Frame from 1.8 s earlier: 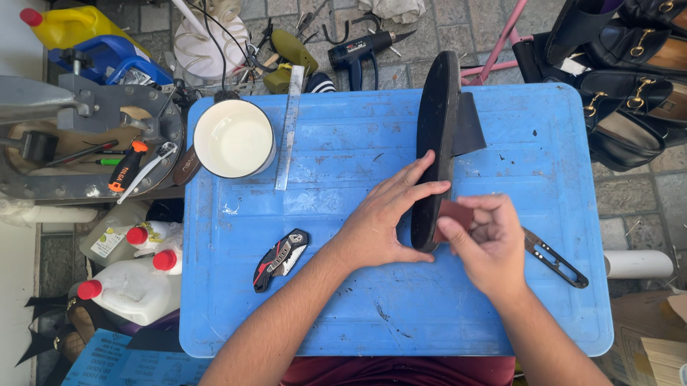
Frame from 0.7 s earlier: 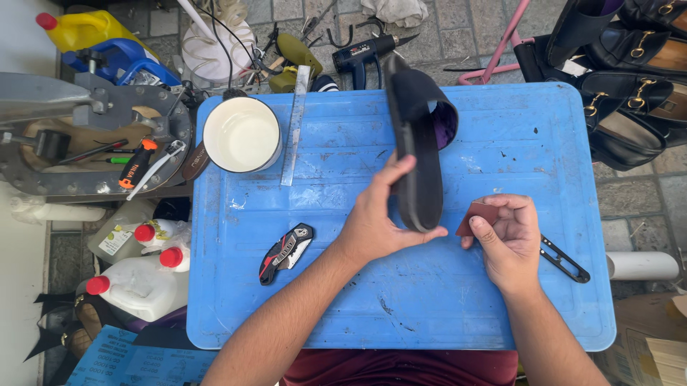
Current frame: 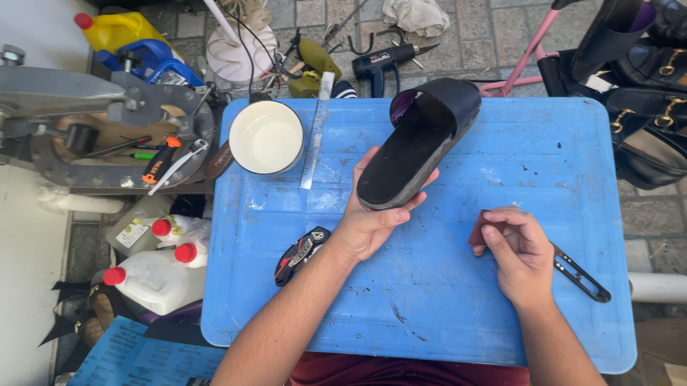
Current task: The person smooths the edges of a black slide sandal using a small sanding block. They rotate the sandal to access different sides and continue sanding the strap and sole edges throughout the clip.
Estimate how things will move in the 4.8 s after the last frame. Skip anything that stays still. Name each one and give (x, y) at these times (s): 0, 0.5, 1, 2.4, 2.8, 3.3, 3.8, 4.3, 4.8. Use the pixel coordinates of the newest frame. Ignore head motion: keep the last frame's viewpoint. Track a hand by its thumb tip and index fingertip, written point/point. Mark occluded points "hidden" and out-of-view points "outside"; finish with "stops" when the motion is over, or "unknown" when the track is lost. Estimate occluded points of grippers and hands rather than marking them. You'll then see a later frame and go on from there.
black slide sandal: (421, 142) (428, 152) (426, 158) (441, 193) (443, 192) (447, 221) (457, 235) (463, 236) (455, 234)
small reddish-brown sanding block: (480, 228) (472, 229) (475, 224) (505, 212) (507, 178) hidden hidden hidden hidden
left hand: (408, 218)/(383, 146) (409, 201)/(388, 162) (412, 220)/(394, 176) (434, 224)/(413, 206) (459, 190)/(468, 165) (436, 166)/(434, 153) (459, 192)/(445, 173) (451, 185)/(447, 176) (455, 188)/(446, 176)
right hand: (487, 230)/(488, 218) (471, 233)/(475, 218) (472, 232)/(476, 211) (503, 223)/(531, 205) (502, 186)/(510, 168) (477, 248)/(497, 161) (457, 217)/(495, 164) stops

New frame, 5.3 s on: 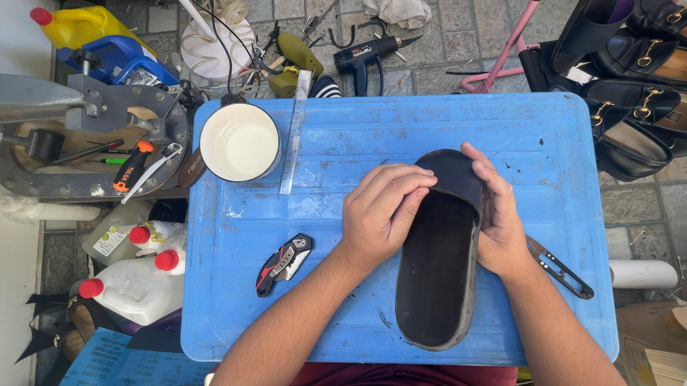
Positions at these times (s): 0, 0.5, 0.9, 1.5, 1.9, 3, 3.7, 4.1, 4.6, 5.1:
black slide sandal: (439, 238) (430, 225) (431, 225) (431, 225) (448, 220) (437, 214) (448, 216) (450, 215) (426, 209) (417, 217)
left hand: (428, 188)/(429, 181) (444, 209)/(430, 189) (436, 198)/(432, 184) (426, 189)/(427, 178) (401, 173)/(414, 160) (393, 185)/(420, 160) (416, 185)/(424, 160) (423, 194)/(435, 176) (412, 193)/(423, 166) (432, 212)/(434, 192)
right hand: (443, 224)/(476, 167) (447, 223)/(470, 174) (448, 223)/(471, 174) (451, 220)/(473, 178) (455, 214)/(492, 176) (454, 216)/(493, 174) (450, 216)/(487, 160) (448, 213)/(485, 156) (437, 224)/(476, 171) (438, 230)/(453, 177)

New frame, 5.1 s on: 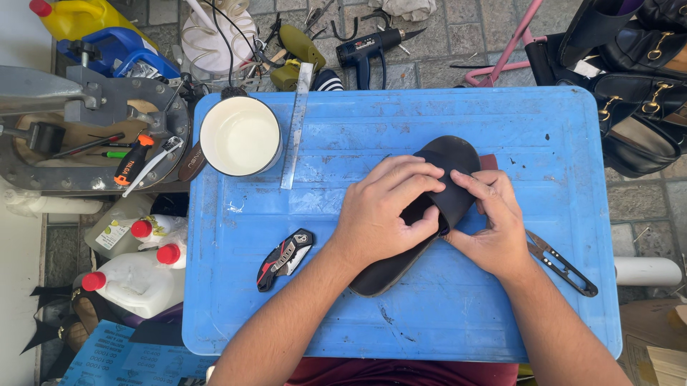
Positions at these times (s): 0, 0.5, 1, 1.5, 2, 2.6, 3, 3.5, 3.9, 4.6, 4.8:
black slide sandal: (419, 214) (421, 213) (420, 212) (419, 211) (419, 211) (417, 210) (407, 204) (413, 207) (433, 212) (435, 210) (428, 212)
left hand: (434, 209)/(436, 190) (426, 208)/(431, 198) (422, 209)/(430, 199) (420, 206)/(429, 199) (422, 203)/(431, 197) (411, 195)/(424, 180) (384, 196)/(397, 158) (390, 211)/(394, 145) (413, 231)/(409, 175) (411, 200)/(374, 127) (407, 191)/(369, 128)
right hand: (440, 227)/(456, 174) (440, 225)/(451, 178) (444, 226)/(451, 178) (443, 226)/(450, 178) (447, 225)/(450, 177) (443, 224)/(449, 175) (441, 220)/(456, 173) (446, 199)/(448, 177) (469, 190)/(465, 175) (475, 192)/(473, 176) (464, 200)/(468, 181)

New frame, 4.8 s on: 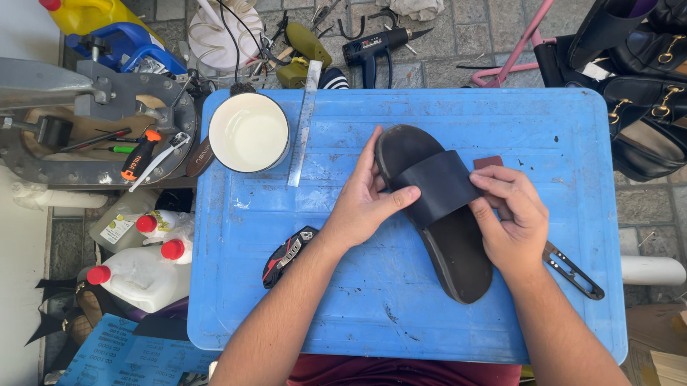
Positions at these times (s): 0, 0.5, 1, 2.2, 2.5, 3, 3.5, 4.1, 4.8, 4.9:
black slide sandal: (437, 210) (440, 213) (421, 217) (400, 200) (397, 197) (396, 194) (397, 198) (395, 199) stops
small reddish-brown sanding block: (488, 168) (488, 168) (488, 168) (488, 168) (488, 168) (488, 168) (475, 186) (457, 180) (411, 184) (406, 197)
left hand: (416, 189)/(379, 125) (405, 175)/(408, 164) (387, 172)/(391, 165) (405, 160)/(363, 171) (399, 158)/(363, 170) (398, 156)/(360, 169) (381, 157)/(355, 146) (392, 169)/(396, 160) (397, 176)/(393, 170) (397, 176)/(393, 170)
right hand: (473, 199)/(478, 180) (471, 200)/(475, 173) (450, 217)/(448, 190) (452, 209)/(451, 197) (408, 211)/(408, 185) (408, 185)/(407, 181) (483, 191)/(492, 169) (457, 193)/(467, 186) (416, 173)/(426, 168) (412, 178)/(421, 172)

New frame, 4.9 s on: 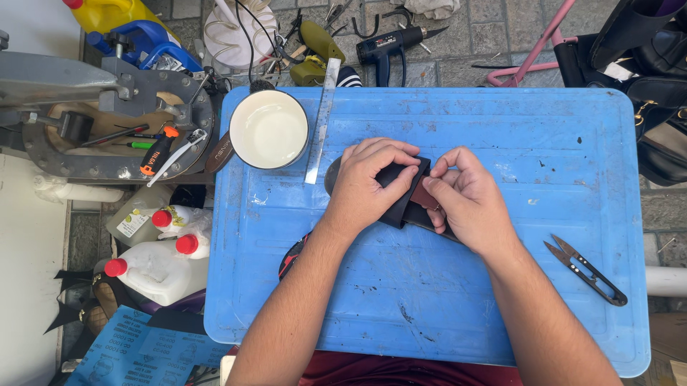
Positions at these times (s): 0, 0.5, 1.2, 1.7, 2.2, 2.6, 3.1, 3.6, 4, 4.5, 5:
black slide sandal: (408, 197) (407, 198) (409, 197) (412, 196) (412, 196) (411, 197) (411, 196) (418, 207) (440, 213) (430, 185) (433, 188)
small reddish-brown sanding block: (426, 194) (429, 182) (425, 190) (421, 200) (423, 194) (434, 209) (435, 236) (485, 165) (523, 156) (501, 160) (449, 167)
left hand: (415, 173)/(412, 167) (414, 174)/(411, 167) (415, 175)/(411, 168) (415, 173)/(410, 168) (414, 174)/(411, 168) (412, 170)/(410, 166) (410, 165)/(411, 162) (396, 237)/(410, 159) (396, 245)/(421, 171) (430, 239)/(429, 141) (430, 242)/(435, 148)
right hand: (430, 176)/(439, 170) (430, 168)/(442, 164) (422, 174)/(435, 168) (422, 174)/(435, 168) (428, 170)/(442, 166) (436, 193)/(437, 185) (431, 217)/(408, 199) (502, 153)/(493, 148) (542, 146)/(536, 145) (507, 162)/(509, 145) (454, 150)/(464, 151)

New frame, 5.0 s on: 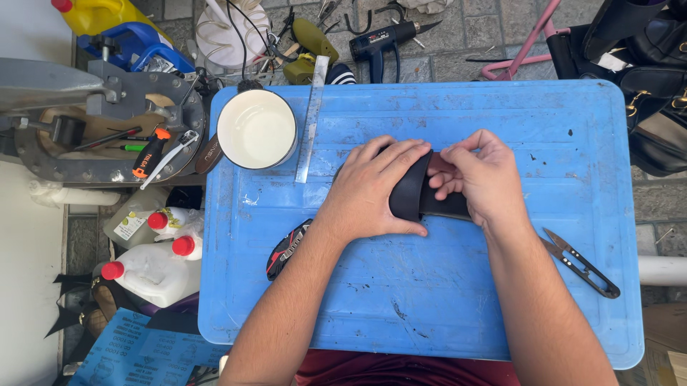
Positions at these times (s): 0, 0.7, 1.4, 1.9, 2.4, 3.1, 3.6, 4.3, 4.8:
small reddish-brown sanding block: (440, 164) (437, 172) (429, 184) (438, 196) (444, 164) (437, 171) (437, 186) (437, 180) (438, 178)
left hand: (423, 239)/(426, 145) (420, 236)/(429, 146) (420, 240)/(432, 143) (424, 244)/(436, 150) (423, 221)/(429, 151) (419, 221)/(429, 157) (415, 187)/(431, 164) stops
right hand: (446, 147)/(456, 148) (437, 159)/(445, 156) (435, 173)/(442, 167) (436, 198)/(438, 181) (452, 155)/(460, 150) (442, 157)/(450, 157) (438, 168)/(446, 169) (435, 168)/(444, 167) (441, 163)/(449, 163)

